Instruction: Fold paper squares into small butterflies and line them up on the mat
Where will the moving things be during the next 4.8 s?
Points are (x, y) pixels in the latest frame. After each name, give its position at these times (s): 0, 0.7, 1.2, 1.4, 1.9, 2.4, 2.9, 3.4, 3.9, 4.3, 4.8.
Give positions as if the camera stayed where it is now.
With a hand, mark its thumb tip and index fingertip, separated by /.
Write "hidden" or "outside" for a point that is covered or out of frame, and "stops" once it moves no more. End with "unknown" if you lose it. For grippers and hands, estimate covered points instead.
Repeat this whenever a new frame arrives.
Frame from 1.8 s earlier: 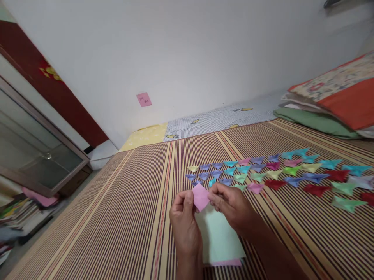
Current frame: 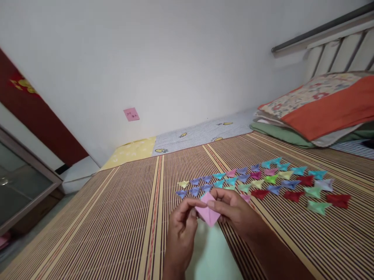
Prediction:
pink folded paper: (209, 209) (208, 204) (209, 204) (210, 206) (209, 207) (212, 208) (211, 206) (211, 203) (216, 210) (212, 205) (212, 209)
left hand: (198, 207)/(204, 208) (209, 213)/(202, 201) (209, 214)/(204, 203) (212, 216)/(207, 203) (204, 204)/(208, 204) (210, 201)/(209, 210) (206, 202)/(205, 196) (204, 203)/(198, 193) (213, 208)/(218, 214) (202, 198)/(207, 200) (207, 200)/(213, 208)
right hand: (205, 202)/(212, 207) (216, 195)/(207, 190) (217, 206)/(209, 201) (217, 205)/(210, 202) (215, 203)/(211, 203) (213, 198)/(218, 209) (214, 196)/(219, 207) (215, 199)/(214, 203) (214, 203)/(211, 205) (217, 203)/(217, 210) (214, 206)/(214, 212)

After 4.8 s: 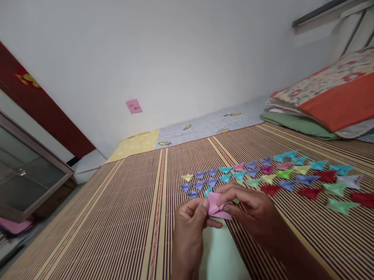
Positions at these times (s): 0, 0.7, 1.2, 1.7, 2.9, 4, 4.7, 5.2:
pink folded paper: (217, 206) (211, 206) (209, 206) (208, 208) (207, 212) (207, 215) (207, 224) (210, 226)
left hand: (212, 197)/(218, 205) (210, 198)/(210, 207) (207, 197)/(207, 206) (209, 199)/(213, 202) (207, 200)/(211, 207) (207, 203)/(205, 210) (201, 206)/(210, 220) (207, 211)/(213, 225)
right hand: (220, 203)/(220, 210) (217, 200)/(215, 208) (214, 202)/(212, 207) (212, 205)/(209, 207) (213, 212)/(209, 219) (209, 209)/(210, 221) (210, 214)/(215, 228) (208, 214)/(217, 228)

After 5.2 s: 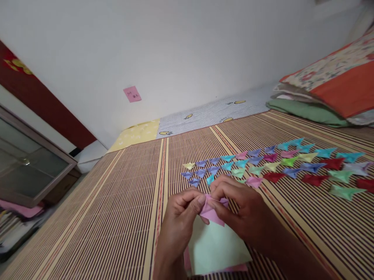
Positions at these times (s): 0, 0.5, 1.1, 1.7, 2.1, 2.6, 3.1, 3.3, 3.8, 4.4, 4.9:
pink folded paper: (212, 210) (215, 211) (211, 201) (219, 204) (219, 199) (219, 201) (212, 193) (216, 195) (222, 191) (214, 183) (201, 187)
left hand: (210, 196)/(215, 209) (215, 197)/(213, 212) (203, 187)/(205, 206) (218, 193)/(214, 208) (220, 192)/(222, 205) (218, 190)/(220, 207) (206, 183)/(208, 204) (210, 184)/(212, 205) (216, 186)/(219, 205) (203, 180)/(209, 180) (197, 178)/(206, 179)
right hand: (210, 199)/(220, 212) (211, 197)/(220, 209) (211, 191)/(217, 204) (213, 187)/(216, 194) (218, 182)/(220, 188) (216, 182)/(216, 186) (216, 183)/(219, 194) (214, 183)/(217, 192) (220, 180)/(223, 189) (221, 182)/(217, 186) (211, 194)/(209, 189)

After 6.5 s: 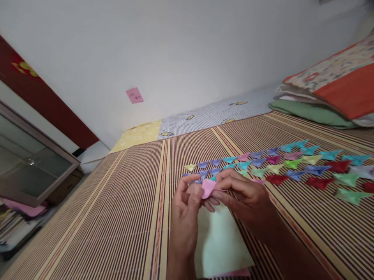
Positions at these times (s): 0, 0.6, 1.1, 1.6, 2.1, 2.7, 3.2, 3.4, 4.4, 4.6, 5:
pink folded paper: (209, 189) (213, 180) (210, 181) (213, 182) (215, 183) stops
left hand: (203, 184)/(203, 182) (212, 189)/(207, 176) (210, 188)/(196, 174) (207, 194)/(213, 183) (209, 192)/(214, 186) (209, 188)/(216, 185) (216, 187)/(216, 186) (217, 187)/(211, 185) (215, 184)/(219, 190) (213, 185)/(216, 190) (212, 185)/(219, 193)
right hand: (214, 191)/(215, 200) (217, 185)/(216, 186) (219, 188)/(211, 178) (219, 188)/(211, 177) (221, 187)/(208, 175) (218, 185)/(210, 182) (219, 184)/(220, 188) (219, 183)/(221, 188) (223, 182)/(222, 186) (223, 183)/(221, 187) (221, 181)/(222, 190)

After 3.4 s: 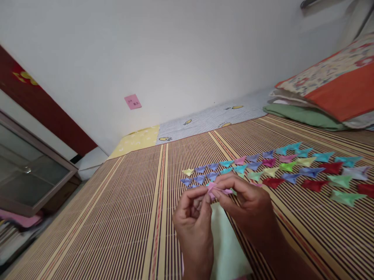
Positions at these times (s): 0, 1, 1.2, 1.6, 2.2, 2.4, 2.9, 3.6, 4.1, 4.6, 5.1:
pink folded paper: (214, 191) (212, 189) (211, 188) (213, 189) (211, 191) (208, 191) (207, 191) (215, 192) (218, 196) (206, 192) (204, 191)
left hand: (212, 193)/(206, 190) (209, 190)/(214, 196) (208, 191)/(212, 196) (207, 191)/(215, 198) (204, 190)/(206, 186) (200, 190)/(202, 185) (201, 190)/(203, 185) (216, 191)/(221, 203) (213, 193)/(222, 203) (203, 191)/(207, 202) (207, 191)/(208, 200)
right hand: (215, 188)/(216, 194) (218, 188)/(217, 192) (218, 188)/(216, 192) (216, 187)/(218, 195) (212, 192)/(215, 191) (211, 191)/(211, 198) (214, 190)/(216, 202) (219, 184)/(221, 193) (217, 184)/(220, 197) (209, 195)/(214, 205) (209, 195)/(214, 207)

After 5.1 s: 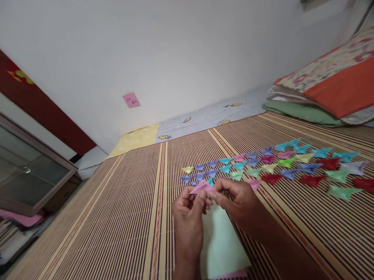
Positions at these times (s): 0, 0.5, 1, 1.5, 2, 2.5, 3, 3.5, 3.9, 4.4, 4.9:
pink folded paper: (203, 188) (212, 199) (218, 200) (216, 194) (210, 194) (203, 189) (206, 192) (207, 191) (209, 193) (212, 198) (202, 197)
left hand: (206, 188)/(207, 197) (216, 194)/(213, 204) (215, 192)/(217, 207) (204, 188)/(213, 200) (215, 192)/(209, 195) (202, 191)/(201, 177) (206, 193)/(205, 182) (211, 188)/(197, 177) (205, 188)/(213, 189) (210, 189)/(213, 194) (200, 188)/(201, 197)
right hand: (208, 192)/(212, 204) (212, 190)/(212, 196) (214, 187)/(221, 201) (216, 181)/(221, 197) (213, 182)/(214, 194) (208, 191)/(201, 187) (217, 187)/(207, 189) (212, 185)/(210, 187) (213, 185)/(209, 188) (213, 186)/(205, 188) (206, 197)/(201, 199)

